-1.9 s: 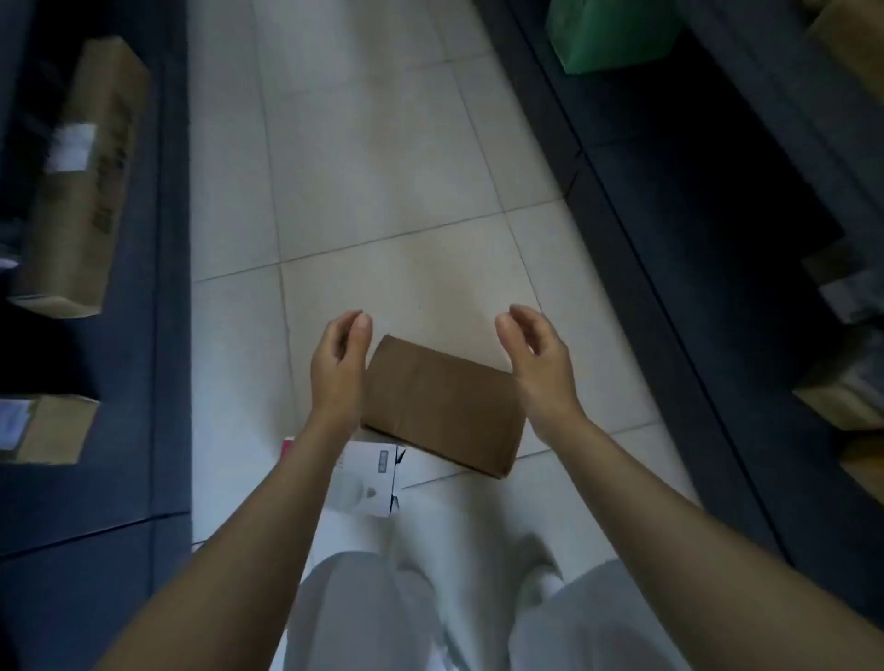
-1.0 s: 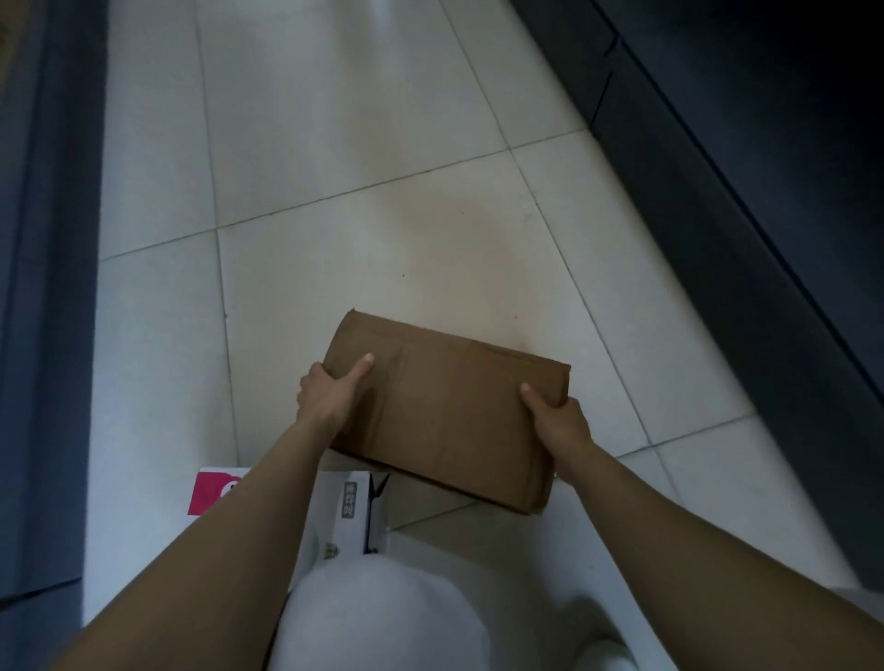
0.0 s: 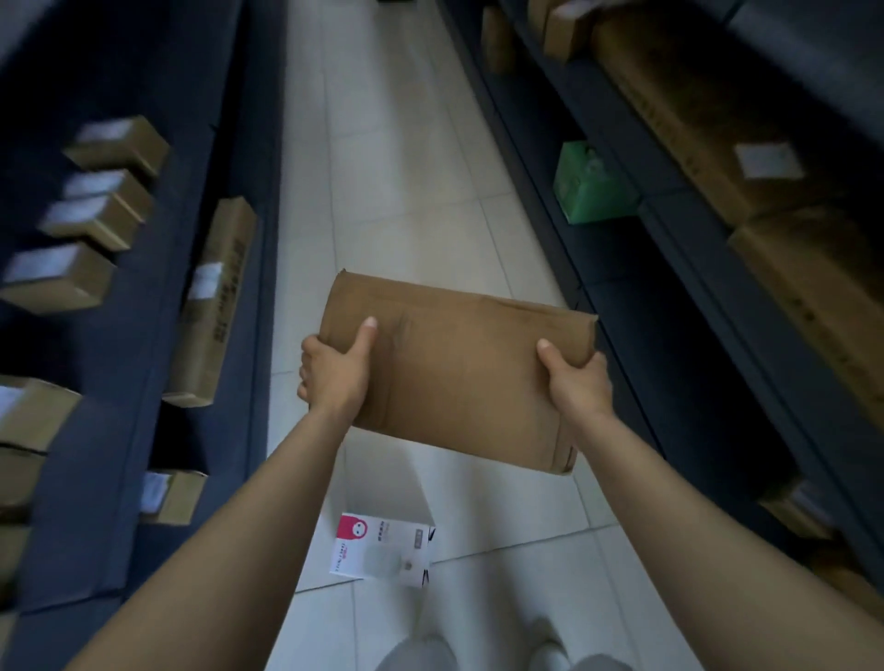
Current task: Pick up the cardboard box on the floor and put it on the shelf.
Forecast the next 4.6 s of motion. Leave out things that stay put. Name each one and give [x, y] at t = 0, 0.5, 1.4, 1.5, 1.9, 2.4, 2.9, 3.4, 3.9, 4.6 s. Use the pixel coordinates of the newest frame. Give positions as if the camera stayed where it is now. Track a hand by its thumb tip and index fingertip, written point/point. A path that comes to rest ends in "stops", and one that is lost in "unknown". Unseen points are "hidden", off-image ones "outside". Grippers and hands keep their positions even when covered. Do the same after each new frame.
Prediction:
brown cardboard box: [456, 371] outside hidden hidden hidden hidden hidden hidden hidden hidden
left hand: [366, 315]/[317, 332] outside unknown
right hand: [546, 337]/[583, 345] outside unknown

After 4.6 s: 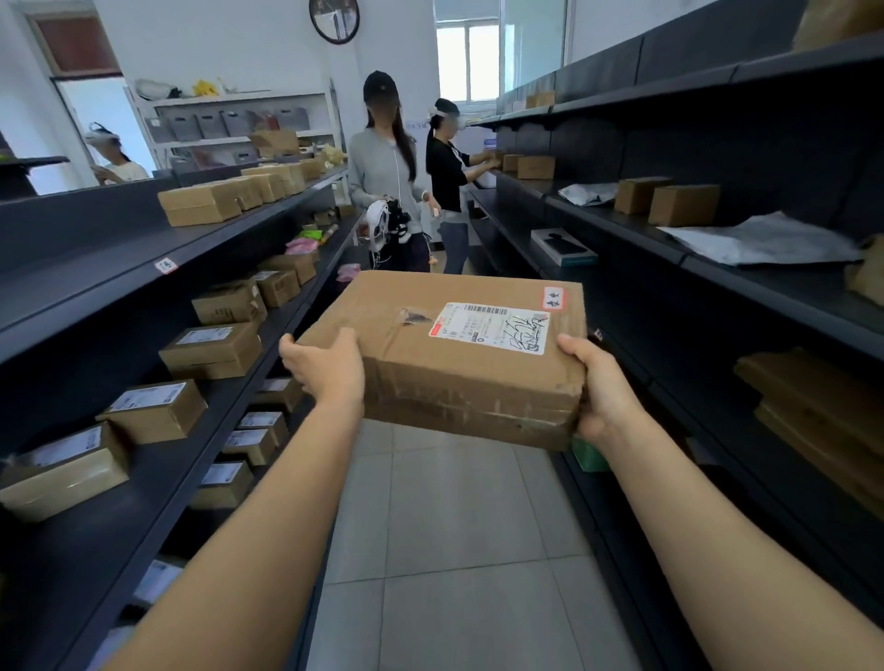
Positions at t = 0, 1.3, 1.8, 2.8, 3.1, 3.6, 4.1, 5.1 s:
brown cardboard box: [456, 357] [268, 313] [55, 271] outside outside [339, 262] [527, 263] [455, 238]
left hand: [348, 332]/[291, 332] [201, 329]/[186, 339] outside outside [28, 264]/[48, 235] [320, 295]/[324, 272] [470, 310]/[455, 293] [429, 267]/[417, 264]
right hand: [550, 339]/[547, 339] [389, 319]/[361, 329] [230, 306]/[212, 291] [156, 276]/[162, 252] [238, 281]/[225, 261] [486, 321]/[471, 301] [602, 311]/[594, 296] [501, 259]/[494, 257]

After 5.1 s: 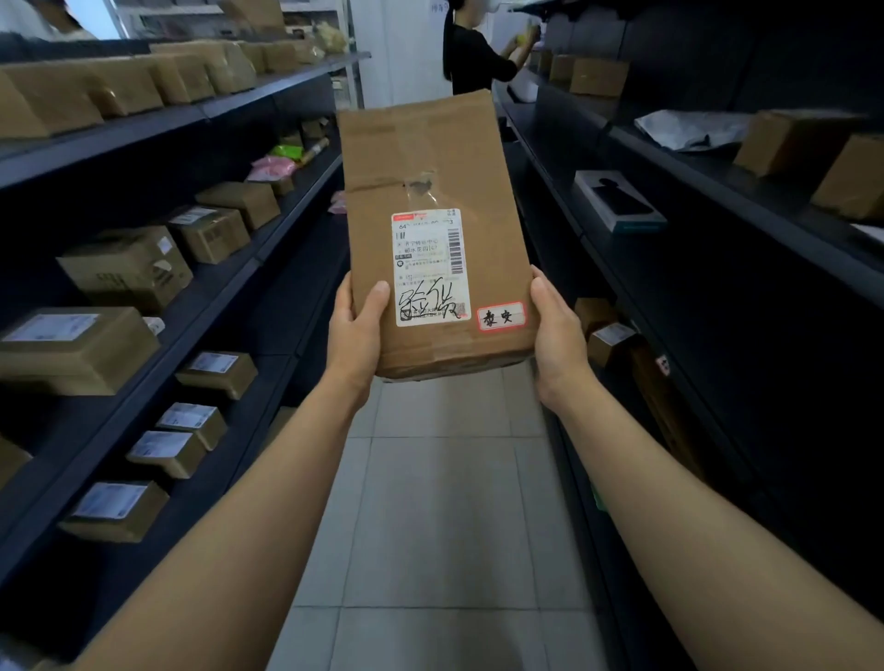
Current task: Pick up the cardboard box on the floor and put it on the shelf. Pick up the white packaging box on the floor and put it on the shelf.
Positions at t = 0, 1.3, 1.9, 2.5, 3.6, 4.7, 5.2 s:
brown cardboard box: [434, 238] [538, 211] [687, 260] [714, 281] [704, 251] hidden hidden
left hand: [383, 282]/[365, 266] [517, 239]/[513, 236] [657, 273]/[659, 274] [705, 279]/[708, 285] [650, 200]/[658, 201] [279, 245]/[285, 237] outside
right hand: [533, 279]/[520, 265] [591, 266]/[597, 263] [737, 324]/[734, 328] [755, 343]/[763, 353] [672, 209]/[671, 205] [354, 230]/[339, 226] [126, 422]/[107, 405]

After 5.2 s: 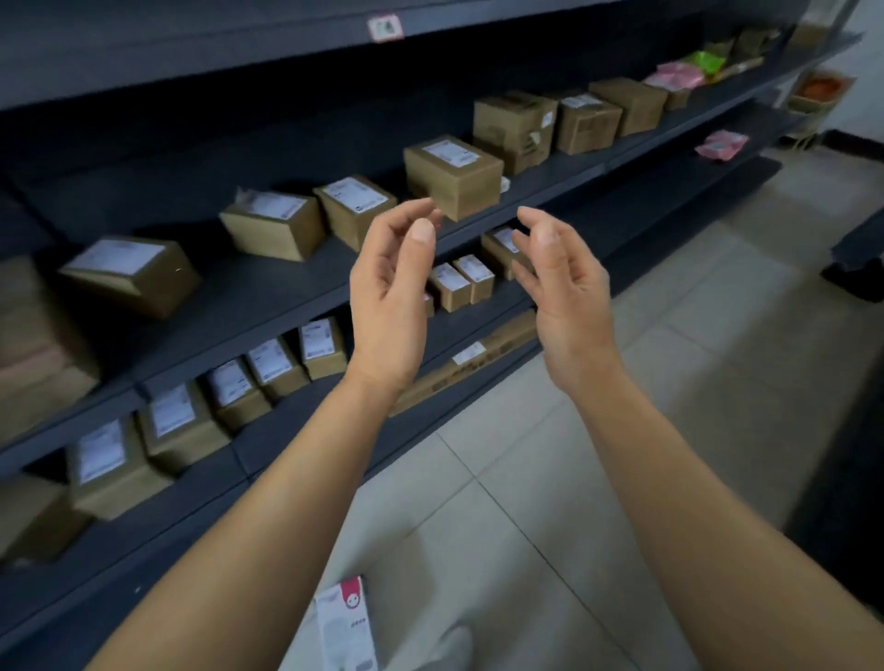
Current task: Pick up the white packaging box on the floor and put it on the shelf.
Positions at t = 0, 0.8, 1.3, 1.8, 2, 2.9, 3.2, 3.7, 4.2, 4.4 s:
white and pink LED bulb box: [345, 627] [345, 627] [345, 627] [345, 627] [345, 627] [345, 609] [336, 586] [270, 540] outside outside
left hand: [422, 225]/[436, 213] [50, 607]/[101, 562] [162, 600]/[186, 583] [283, 627]/[289, 623] [312, 635]/[313, 628] [329, 600]/[333, 592] [316, 576]/[322, 564] [224, 518]/[247, 503] outside outside
right hand: [535, 225]/[511, 211] [205, 550]/[197, 531] [241, 601]/[255, 580] [332, 625]/[334, 623] [357, 623]/[361, 630] [361, 603]/[353, 612] [370, 580]/[345, 593] [322, 537]/[297, 538] outside outside

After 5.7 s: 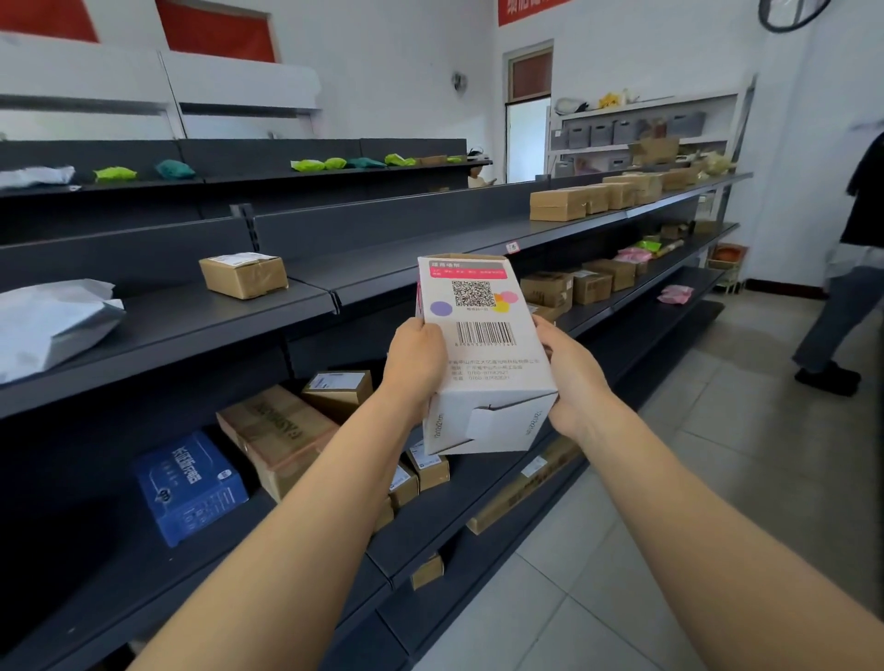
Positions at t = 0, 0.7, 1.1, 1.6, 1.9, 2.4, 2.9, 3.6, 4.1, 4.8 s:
white and pink LED bulb box: [483, 353] [475, 362] [479, 372] [482, 386] [481, 383] [475, 390] [468, 328] [456, 290] [539, 285] [678, 240]
left hand: [425, 338]/[446, 337] [406, 337]/[415, 307] [444, 324]/[439, 335] [450, 323]/[457, 351] [448, 323]/[467, 353] [425, 361]/[441, 357] [434, 306]/[430, 317] [417, 288]/[435, 280] [496, 288]/[513, 280] [640, 247]/[640, 233]
right hand: [526, 328]/[514, 324] [514, 311]/[497, 335] [511, 327]/[499, 364] [519, 355]/[511, 359] [526, 345]/[514, 353] [514, 347]/[502, 359] [514, 332]/[505, 326] [509, 302]/[505, 285] [588, 304]/[581, 292] [709, 258]/[702, 249]

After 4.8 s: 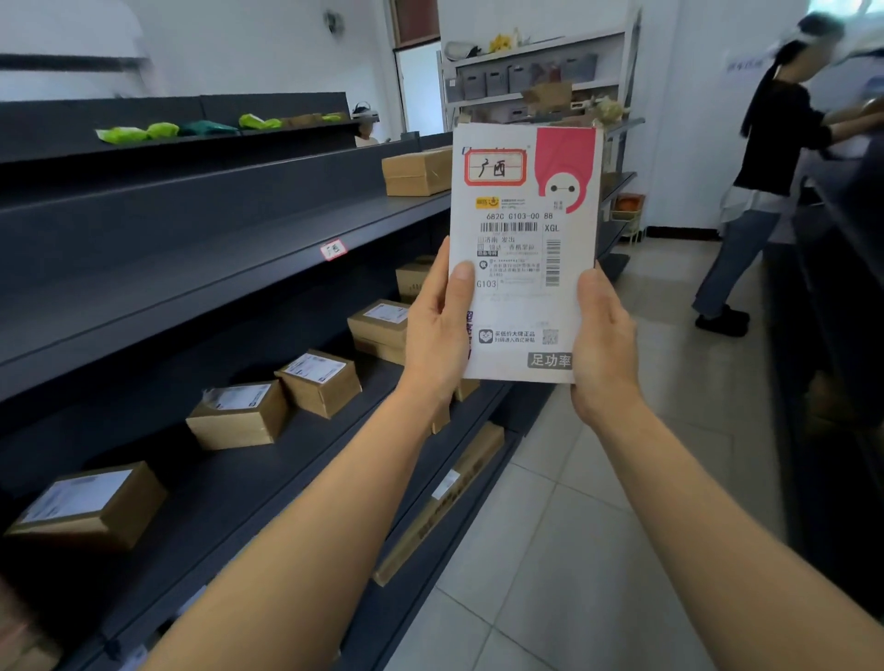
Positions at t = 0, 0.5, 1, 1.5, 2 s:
white and pink LED bulb box: [522, 253] [514, 190] [405, 145] [306, 140] [282, 165]
left hand: [466, 265]/[470, 235] [467, 198]/[468, 179] [374, 155]/[376, 140] [281, 139]/[259, 135] [248, 143]/[245, 154]
right hand: [583, 273]/[574, 252] [545, 205]/[546, 193] [436, 153]/[425, 145] [338, 139]/[327, 131] [304, 132]/[291, 140]

